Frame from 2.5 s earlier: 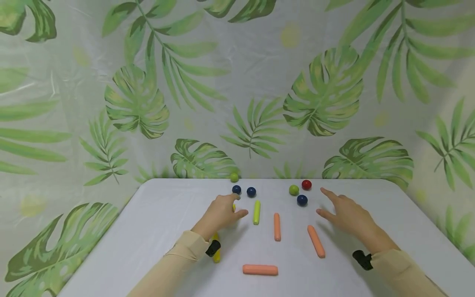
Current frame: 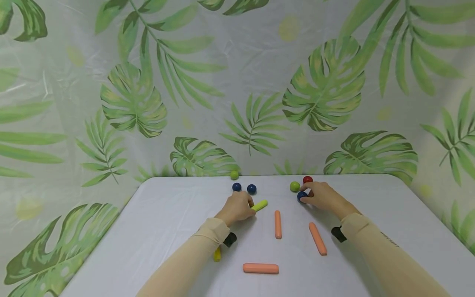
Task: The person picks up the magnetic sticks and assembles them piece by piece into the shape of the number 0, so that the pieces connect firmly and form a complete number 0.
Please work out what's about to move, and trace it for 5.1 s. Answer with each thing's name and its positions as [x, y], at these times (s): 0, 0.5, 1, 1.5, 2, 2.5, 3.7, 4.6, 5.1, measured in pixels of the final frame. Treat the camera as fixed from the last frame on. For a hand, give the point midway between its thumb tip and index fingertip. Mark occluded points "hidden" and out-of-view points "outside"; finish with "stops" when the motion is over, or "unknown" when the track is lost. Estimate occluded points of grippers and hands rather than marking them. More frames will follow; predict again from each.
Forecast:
lime green magnetic stick: [258, 206] [259, 205] [263, 202] [266, 202] [270, 201] stops
dark blue magnetic ball: [302, 197] [300, 198] [296, 200] [292, 200] [289, 200] [289, 200] [288, 200] [287, 200] [286, 197]
left hand: [257, 210] [258, 206] [261, 203] [265, 201] [269, 199] [270, 198] [255, 187] stops
right hand: [303, 196] [302, 197] [298, 199] [293, 200] [291, 200] [290, 200] [290, 201] [286, 200] [283, 201]

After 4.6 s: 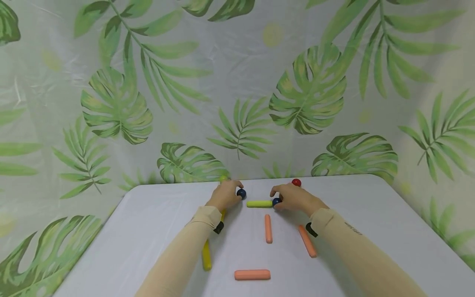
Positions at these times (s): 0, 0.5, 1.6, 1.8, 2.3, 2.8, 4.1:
left hand: [245, 192] [247, 192] [244, 197] [243, 198] [243, 200] [244, 201] [230, 201]
right hand: [275, 203] [273, 205] [273, 203] [273, 203] [271, 202] [270, 203] [266, 202]

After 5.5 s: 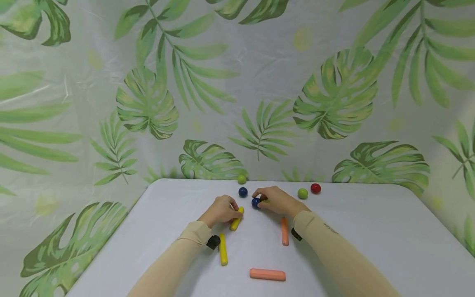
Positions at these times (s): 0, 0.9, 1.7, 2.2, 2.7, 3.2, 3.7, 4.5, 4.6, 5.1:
yellow magnetic stick: [237, 219] [238, 219] [242, 220] [242, 219] [242, 220] [248, 221] [251, 221] [254, 219] stops
left hand: [243, 214] [244, 214] [247, 214] [246, 214] [247, 214] [252, 215] [254, 214] [257, 213] stops

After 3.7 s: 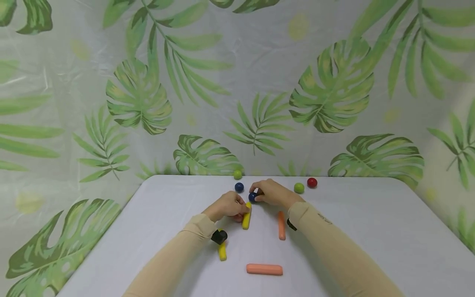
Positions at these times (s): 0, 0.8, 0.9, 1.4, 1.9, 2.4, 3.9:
left hand: [250, 209] [254, 208] [254, 208] [253, 205] [241, 188] [241, 183] [246, 187]

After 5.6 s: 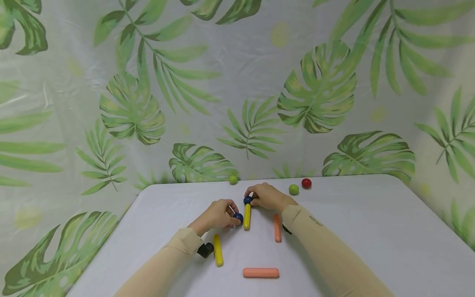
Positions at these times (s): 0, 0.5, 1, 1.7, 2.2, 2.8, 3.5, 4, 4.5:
dark blue magnetic ball: [238, 219] [238, 229] [241, 235] [243, 235] [245, 234] [244, 232] stops
left hand: [242, 218] [242, 228] [244, 235] [246, 234] [247, 233] [246, 231] [246, 228] [238, 226] [224, 229]
right hand: [251, 200] [252, 200] [251, 200] [252, 200] [252, 200] [250, 200] [248, 197] [249, 202] [247, 219]

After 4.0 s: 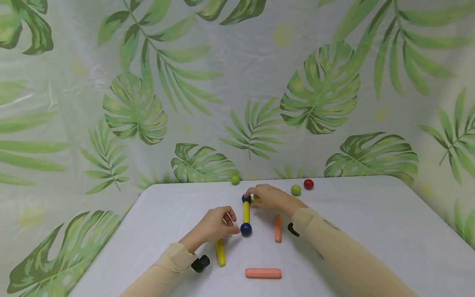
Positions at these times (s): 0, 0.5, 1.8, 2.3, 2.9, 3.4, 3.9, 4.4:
yellow magnetic stick: [220, 251] [220, 251] [221, 250] [221, 250] [221, 250] [219, 252] [223, 249] [233, 249]
left hand: [240, 226] [226, 229] [227, 236] [228, 236] [227, 241] [225, 244] [229, 242] [238, 240]
right hand: [251, 202] [249, 219] [249, 228] [249, 226] stops

